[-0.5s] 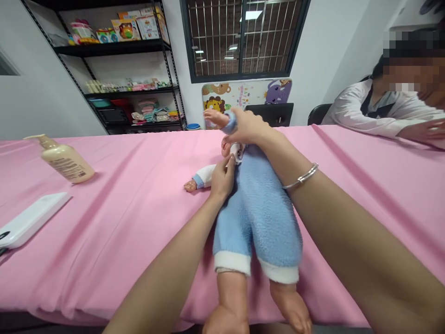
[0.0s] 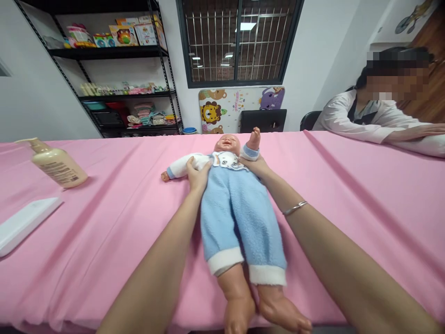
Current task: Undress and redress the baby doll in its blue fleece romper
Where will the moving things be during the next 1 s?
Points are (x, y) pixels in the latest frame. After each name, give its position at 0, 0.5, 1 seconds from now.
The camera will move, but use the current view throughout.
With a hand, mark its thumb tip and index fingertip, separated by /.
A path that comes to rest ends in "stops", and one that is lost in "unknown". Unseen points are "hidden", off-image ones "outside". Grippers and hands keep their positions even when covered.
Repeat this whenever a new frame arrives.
baby doll in blue fleece romper: (236, 204) (225, 197) (223, 196)
left hand: (209, 164)/(192, 158) (198, 170)/(191, 165) (198, 181)/(199, 170)
right hand: (237, 159)/(241, 152) (262, 162)/(279, 162) (247, 173)/(247, 178)

